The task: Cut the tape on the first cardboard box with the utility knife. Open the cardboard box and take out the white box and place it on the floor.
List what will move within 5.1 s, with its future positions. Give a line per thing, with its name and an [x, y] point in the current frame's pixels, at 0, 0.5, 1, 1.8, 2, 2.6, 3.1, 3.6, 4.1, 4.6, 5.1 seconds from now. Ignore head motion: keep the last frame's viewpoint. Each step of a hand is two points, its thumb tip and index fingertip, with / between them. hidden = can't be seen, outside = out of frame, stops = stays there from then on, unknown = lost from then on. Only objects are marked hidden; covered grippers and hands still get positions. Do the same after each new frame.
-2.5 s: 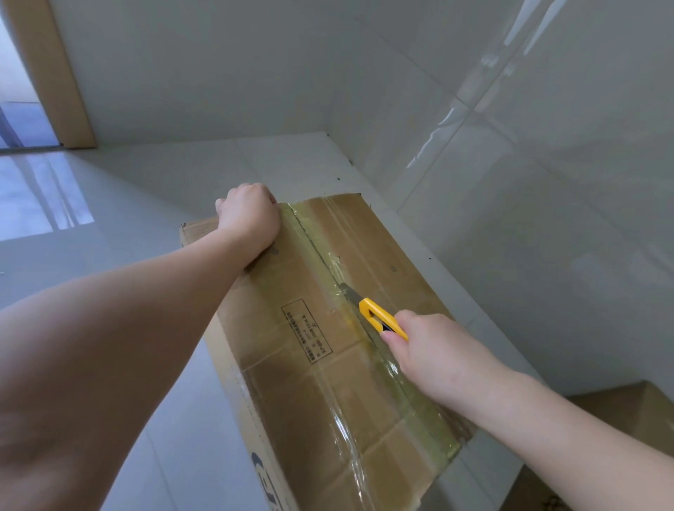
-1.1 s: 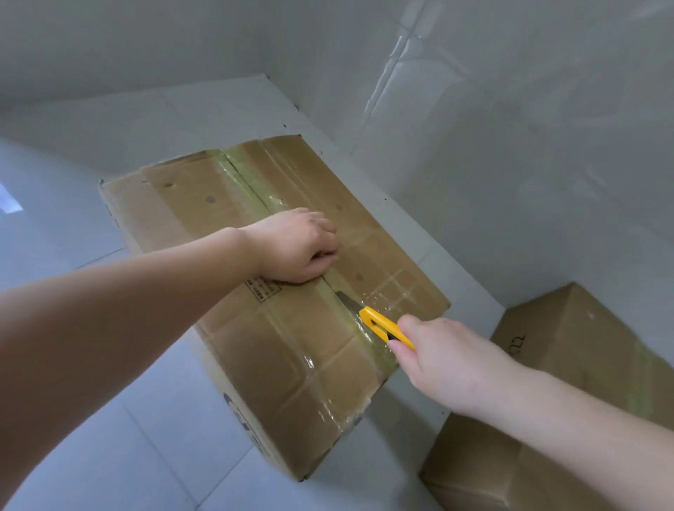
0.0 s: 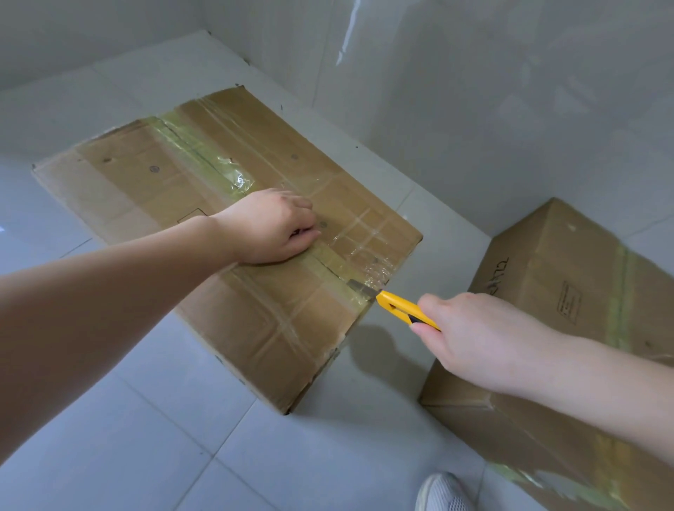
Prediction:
yellow utility knife: [409, 312] [448, 336] [467, 268] [540, 179] [527, 163] [438, 222] [463, 235] stops
brown cardboard box with tape: [253, 248] [254, 245] [257, 252] [269, 248] [270, 243] [276, 242] [284, 241] [279, 255] [276, 254] [304, 237] [276, 249]
left hand: [319, 229]/[292, 237] [320, 231]/[292, 237] [323, 231]/[310, 239] [339, 231]/[317, 240] [333, 221]/[316, 232] [356, 206]/[339, 218] [338, 212]/[323, 220] [288, 233]/[298, 239] [286, 225]/[296, 226] [215, 160]/[221, 178] [144, 261]/[66, 209]
right hand: [411, 318]/[437, 322] [435, 337]/[464, 341] [421, 274]/[442, 291] [415, 212]/[424, 237] [435, 206]/[430, 191] [421, 247]/[422, 248] [417, 189]/[416, 194] [311, 256]/[304, 220] [321, 250]/[307, 209] [401, 125]/[377, 122] [357, 176]/[369, 136]

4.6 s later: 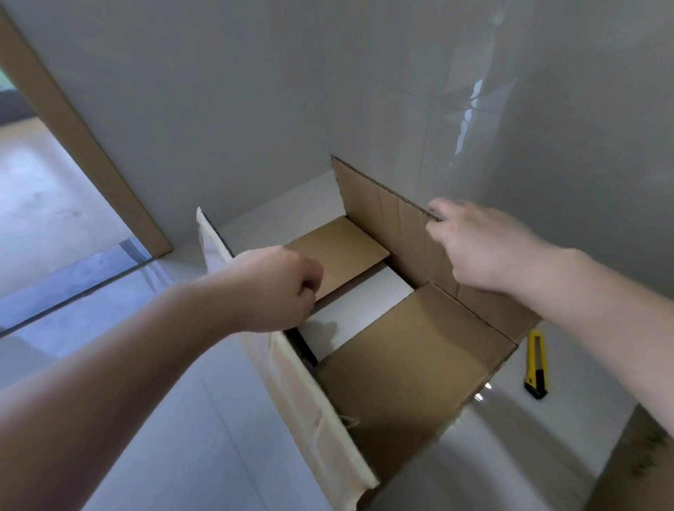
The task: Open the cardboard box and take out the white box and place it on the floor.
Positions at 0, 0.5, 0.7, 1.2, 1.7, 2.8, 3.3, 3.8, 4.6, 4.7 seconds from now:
brown cardboard box with tape: [369, 342] [356, 347] [358, 350] [362, 349] [353, 346] [337, 376] [348, 375] [356, 362] stops
white box with check mark: [356, 311] [356, 311] [356, 311] [356, 311] [356, 311] [356, 311] [356, 311] [357, 330] stops
left hand: [299, 286]/[302, 298] [256, 352]/[222, 311] [256, 342]/[203, 317] [256, 348]/[234, 323] [241, 296]/[242, 302] [246, 282]/[249, 261] [254, 290]/[256, 258] [313, 358]/[304, 360] [343, 319]/[335, 346] [342, 319]/[333, 346]
right hand: [460, 243]/[440, 239] [438, 280]/[451, 242] [427, 283]/[441, 253] [410, 288]/[418, 256] [356, 279]/[397, 298] [427, 478]/[420, 432] [391, 440]/[402, 394] [390, 313]/[429, 296] [383, 310]/[415, 319] [380, 314]/[413, 324]

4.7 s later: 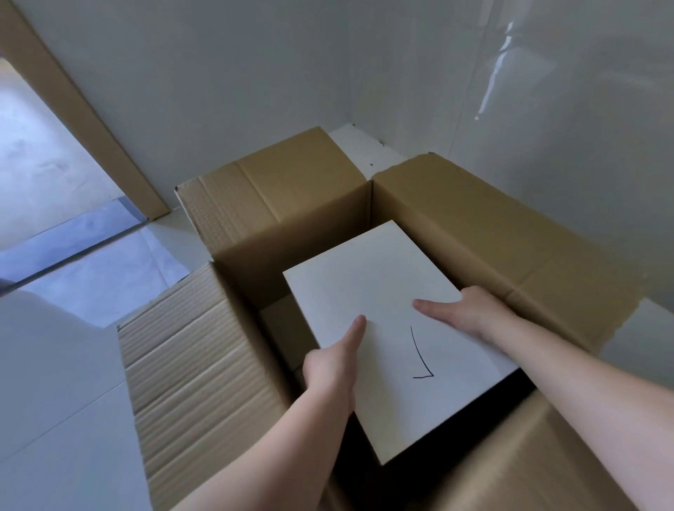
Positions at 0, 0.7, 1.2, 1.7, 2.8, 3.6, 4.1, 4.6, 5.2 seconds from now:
brown cardboard box with tape: [374, 353] [374, 353] [374, 353] [374, 353] [374, 353] [374, 353] [372, 340] [250, 345] outside
white box with check mark: [394, 330] outside outside [206, 30] [235, 168] stops
left hand: [369, 312]/[353, 337] [300, 57]/[289, 123] outside [203, 26]/[204, 42] [235, 114]/[237, 112] [212, 304]/[162, 306] [265, 400]/[276, 393] [83, 390]/[97, 373] outside
right hand: [413, 305]/[449, 316] [439, 5]/[484, 138] outside [219, 64]/[220, 91] [231, 111]/[248, 116] [463, 291]/[483, 272] [464, 294]/[489, 275] [363, 285]/[381, 262] [74, 381]/[85, 357]

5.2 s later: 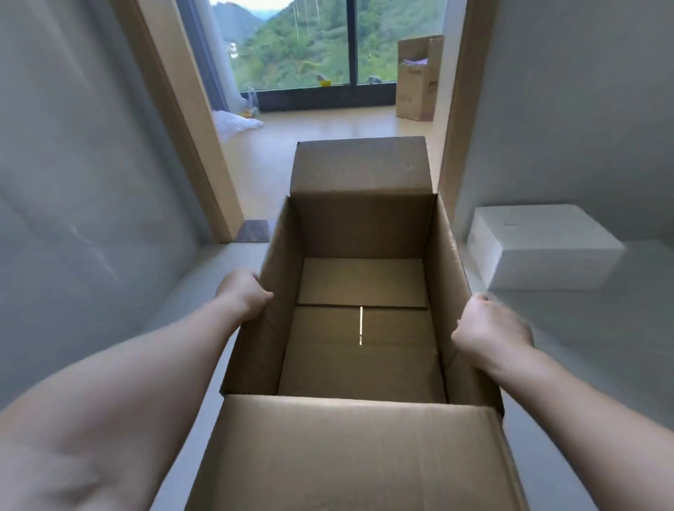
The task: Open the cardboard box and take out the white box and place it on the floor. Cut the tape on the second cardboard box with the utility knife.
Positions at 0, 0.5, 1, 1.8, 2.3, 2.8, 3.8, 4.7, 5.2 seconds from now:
brown cardboard box with tape: [360, 316] [151, 352] [136, 374] hidden hidden hidden hidden hidden hidden
left hand: [273, 293]/[265, 293] [67, 338]/[61, 336] [98, 314]/[112, 300] outside unknown
right hand: [469, 323]/[476, 313] [237, 339]/[252, 324] [183, 341]/[211, 356] outside unknown

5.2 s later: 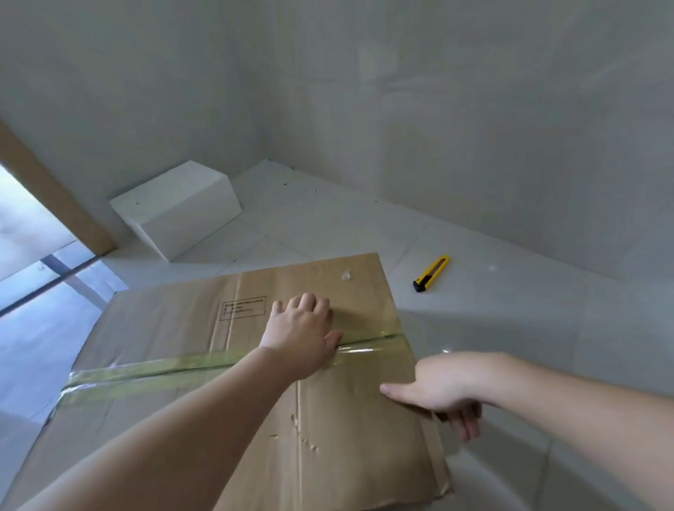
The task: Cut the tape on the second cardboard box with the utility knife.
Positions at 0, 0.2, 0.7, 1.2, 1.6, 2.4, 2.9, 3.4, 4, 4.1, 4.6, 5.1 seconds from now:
yellow utility knife: [432, 273] [432, 273] [432, 273] [437, 263] [421, 261] [465, 234] [436, 256] [452, 293] [411, 312] [411, 313] [416, 320] [431, 341]
brown cardboard box with tape: [237, 385] [227, 382] [252, 356] stops
left hand: [342, 326]/[327, 304] [370, 316]/[353, 293] [393, 298]/[377, 261] [393, 297]/[378, 263] [391, 297]/[377, 264] [447, 206]/[472, 210] [422, 225]/[450, 233] [394, 332]/[417, 331] [393, 357]/[402, 367] [394, 359]/[405, 367] [386, 350]/[401, 345] [362, 317]/[368, 289]
right hand: [384, 384]/[452, 415] [377, 358]/[433, 403] [423, 279]/[435, 277] [418, 276]/[444, 265] [415, 276]/[417, 270] [478, 238]/[462, 270] [439, 248]/[423, 275] [444, 282]/[435, 281] [407, 300]/[399, 305] [407, 300]/[399, 306] [410, 310]/[402, 313] [421, 330]/[412, 336]

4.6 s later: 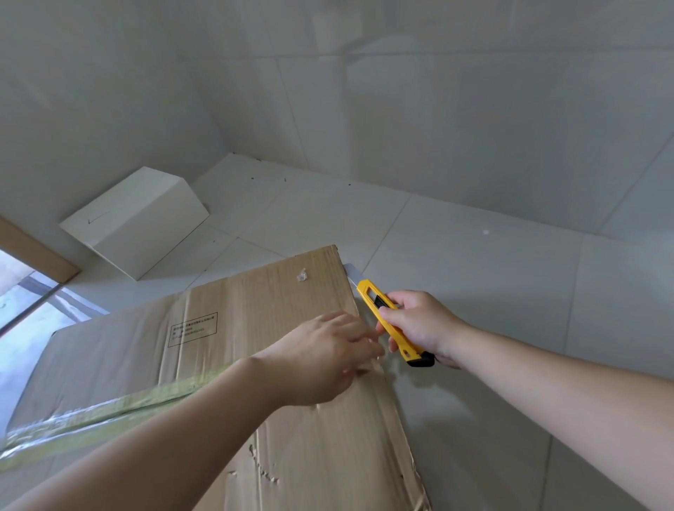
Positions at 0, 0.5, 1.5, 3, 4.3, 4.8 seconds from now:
yellow utility knife: [391, 322] [408, 344] [455, 401] [506, 359] [413, 346] [338, 378]
brown cardboard box with tape: [205, 390] [211, 389] [207, 396] [214, 400] [230, 405] [229, 402]
left hand: [357, 364]/[376, 354] [329, 327]/[335, 293] [329, 325]/[337, 293] [339, 349]/[387, 343] [162, 335]/[183, 317] [72, 384]/[42, 397]
right hand: [383, 311]/[375, 316] [396, 333]/[388, 340] [434, 391]/[415, 396] [485, 349]/[469, 350] [396, 339]/[396, 347] [346, 410]/[361, 403]

